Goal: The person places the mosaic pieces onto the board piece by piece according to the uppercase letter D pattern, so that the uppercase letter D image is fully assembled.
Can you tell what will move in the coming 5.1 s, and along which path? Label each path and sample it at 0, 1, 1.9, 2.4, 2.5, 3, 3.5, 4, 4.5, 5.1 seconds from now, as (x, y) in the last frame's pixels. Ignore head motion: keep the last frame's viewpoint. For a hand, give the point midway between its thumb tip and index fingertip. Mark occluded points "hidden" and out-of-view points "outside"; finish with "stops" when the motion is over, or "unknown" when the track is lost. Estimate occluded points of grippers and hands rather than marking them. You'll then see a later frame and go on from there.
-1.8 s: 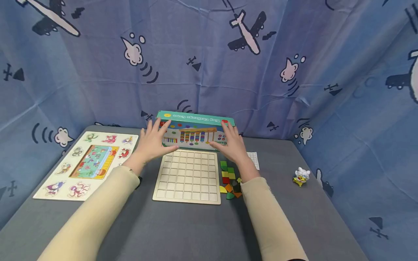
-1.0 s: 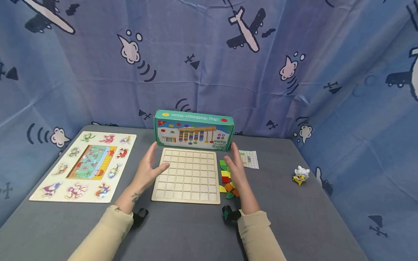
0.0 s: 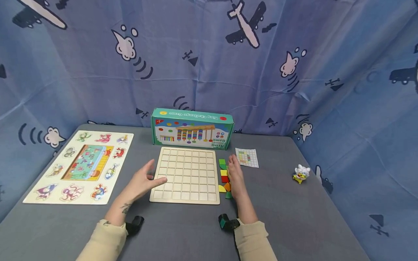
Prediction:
left hand: (167, 168) (163, 188) stops
right hand: (238, 158) (239, 158) (249, 172) (249, 177) (249, 178) (249, 181) (248, 181) (248, 182) (248, 182) (245, 178)

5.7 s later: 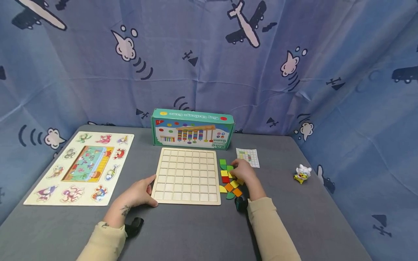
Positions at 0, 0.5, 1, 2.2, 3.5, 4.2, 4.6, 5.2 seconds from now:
light green square tile: (230, 168) (226, 163) (192, 153) (174, 157) stops
right hand: (238, 169) (234, 164) (201, 152) (183, 157) (183, 158) (223, 145) (232, 155) (233, 161)

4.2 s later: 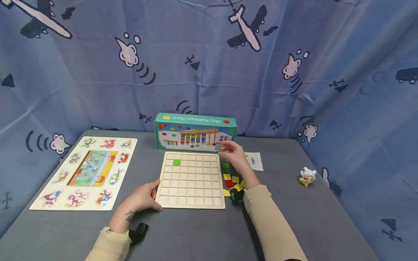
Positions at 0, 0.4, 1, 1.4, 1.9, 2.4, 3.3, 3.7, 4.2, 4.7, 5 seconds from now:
light green square tile: (226, 165) (226, 165) (226, 165) (225, 165) (219, 147) (192, 148) (185, 162) stops
right hand: (226, 148) (235, 158) (236, 164) (234, 165) (228, 149) (202, 149) (194, 162) (194, 162) (194, 162) (207, 152) (233, 159)

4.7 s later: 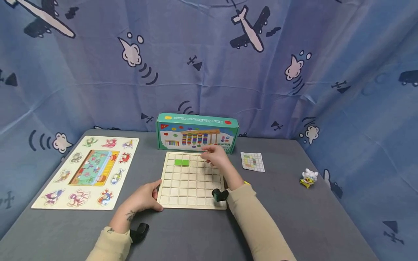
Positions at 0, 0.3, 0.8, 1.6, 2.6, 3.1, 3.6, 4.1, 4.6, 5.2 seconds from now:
yellow square tile: (247, 183) (247, 183) (247, 183) (246, 181) (211, 150) (196, 155) (195, 163) stops
right hand: (209, 152) (234, 160) (252, 177) (253, 183) (218, 151) (205, 155) (203, 163) (201, 163) (202, 160) (223, 153)

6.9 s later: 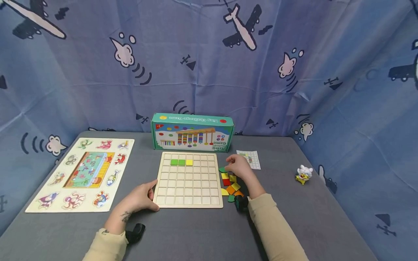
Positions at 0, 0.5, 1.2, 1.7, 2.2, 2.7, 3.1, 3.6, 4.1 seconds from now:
dark green quarter-circle tile: (222, 170) (222, 170) hidden hidden (215, 159) (198, 163) (196, 166) stops
right hand: (232, 165) (227, 170) (233, 169) (235, 166) (221, 159) (206, 162) (205, 165) (204, 168) (203, 168)

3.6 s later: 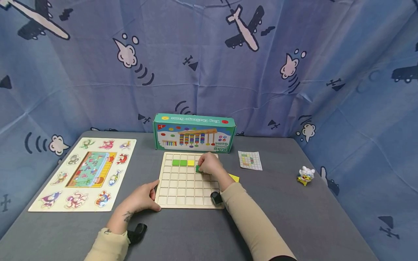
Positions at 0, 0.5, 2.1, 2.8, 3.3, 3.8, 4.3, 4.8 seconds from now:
red square tile: (228, 184) (228, 184) (228, 184) (228, 184) (228, 184) (228, 182) (225, 173) (203, 168)
right hand: (206, 168) (205, 169) (223, 166) (236, 175) (235, 182) (236, 185) (231, 175) (211, 168)

